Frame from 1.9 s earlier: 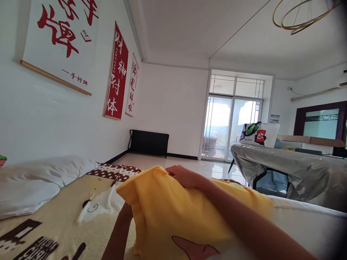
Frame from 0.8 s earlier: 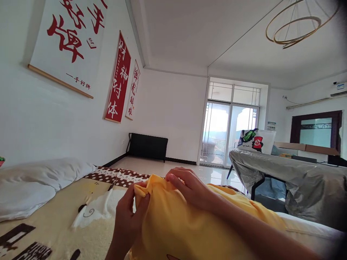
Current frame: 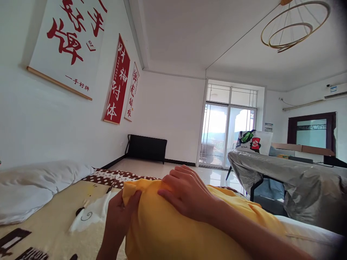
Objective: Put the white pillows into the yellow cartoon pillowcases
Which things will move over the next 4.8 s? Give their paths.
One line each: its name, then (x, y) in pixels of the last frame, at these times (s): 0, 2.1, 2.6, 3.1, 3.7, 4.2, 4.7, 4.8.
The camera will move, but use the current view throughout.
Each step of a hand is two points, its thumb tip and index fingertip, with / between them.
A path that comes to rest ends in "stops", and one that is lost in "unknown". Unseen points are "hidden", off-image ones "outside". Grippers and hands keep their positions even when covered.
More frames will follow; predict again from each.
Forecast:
yellow cartoon pillowcase: (187, 224) (191, 218) (191, 219) (188, 217) (186, 217) stops
white pillow with dark patch: (304, 237) (303, 242) (311, 246) (308, 248) (312, 251) (309, 252) stops
right hand: (160, 189)/(170, 194) (138, 218)/(132, 229) (139, 212)/(133, 219) (144, 200)/(138, 202) (140, 205)/(137, 210) (141, 197)/(137, 200) (141, 196)/(140, 203) (141, 196)/(141, 202)

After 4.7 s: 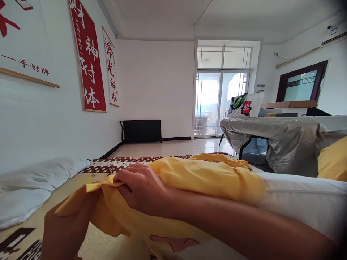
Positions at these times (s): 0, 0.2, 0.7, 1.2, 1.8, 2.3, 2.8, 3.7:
yellow cartoon pillowcase: (171, 189) (171, 189) (172, 190) (163, 206) (181, 192) (176, 191) (178, 187) (176, 190)
white pillow with dark patch: (290, 202) (291, 203) (289, 201) (293, 194) (291, 203) (278, 201) (254, 191) (269, 192)
left hand: (98, 190)/(92, 194) (109, 193)/(102, 191) (116, 188)/(112, 185) (106, 182)/(106, 183) (120, 178)/(121, 174) (109, 180)/(114, 172) (130, 180)/(130, 176) (123, 180)/(124, 183)
right hand: (117, 184)/(117, 191) (115, 184)/(119, 190) (115, 186)/(126, 190) (146, 169)/(160, 172) (133, 181)/(131, 181) (127, 173)/(124, 176) (144, 199)/(138, 192) (163, 217)/(166, 211)

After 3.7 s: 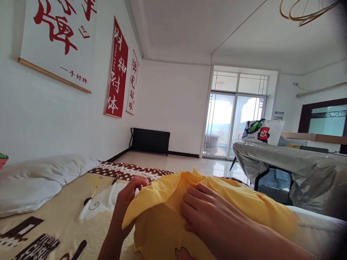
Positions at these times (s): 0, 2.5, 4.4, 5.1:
yellow cartoon pillowcase: (201, 209) (193, 208) (185, 216) (190, 216)
white pillow with dark patch: (314, 233) (304, 233) (328, 249) outside
left hand: (149, 188)/(147, 191) (139, 202)/(136, 196) (102, 180)/(126, 171) (124, 200)/(124, 198)
right hand: (185, 238)/(189, 230) (156, 179)/(148, 180) (145, 180)/(142, 180) (140, 206)/(131, 204)

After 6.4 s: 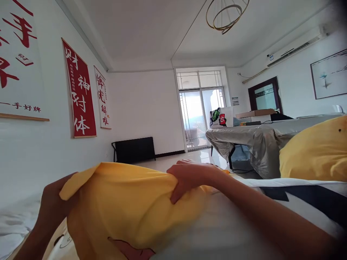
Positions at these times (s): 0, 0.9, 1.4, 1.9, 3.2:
yellow cartoon pillowcase: (133, 206) (93, 228) (100, 214) (117, 187) (115, 210)
white pillow with dark patch: (233, 227) (188, 236) (196, 226) (192, 201) (191, 195)
right hand: (174, 205)/(175, 187) (160, 178)/(157, 175) (177, 160)/(175, 161) (176, 155)/(171, 153) (158, 190)/(161, 195)

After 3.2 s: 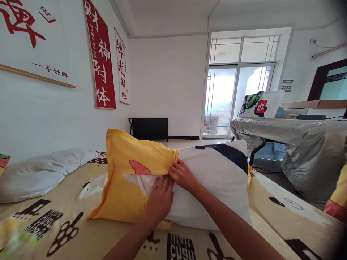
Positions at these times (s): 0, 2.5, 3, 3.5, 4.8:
yellow cartoon pillowcase: (127, 177) (152, 185) (151, 180) (169, 174) (165, 173)
white pillow with dark patch: (206, 182) (206, 221) (205, 211) (173, 217) (172, 203)
left hand: (172, 193)/(172, 184) (168, 232)/(174, 232) (170, 195)/(173, 195) (140, 182)/(139, 183) (148, 183)/(149, 183)
right hand: (170, 169)/(172, 174) (211, 172)/(216, 170) (225, 181)/(231, 183) (200, 230)/(197, 223) (185, 186)/(181, 178)

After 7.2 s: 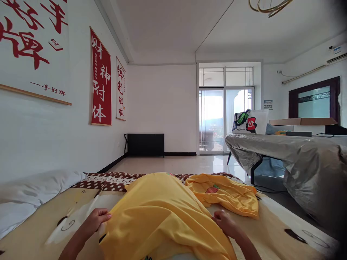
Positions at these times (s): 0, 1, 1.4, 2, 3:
yellow cartoon pillowcase: (163, 217) (162, 207) (161, 208) (160, 214) (160, 213)
right hand: (213, 217)/(217, 224) (190, 209)/(190, 214) (191, 205)/(190, 209) (187, 210)/(187, 212) (192, 204)/(190, 207)

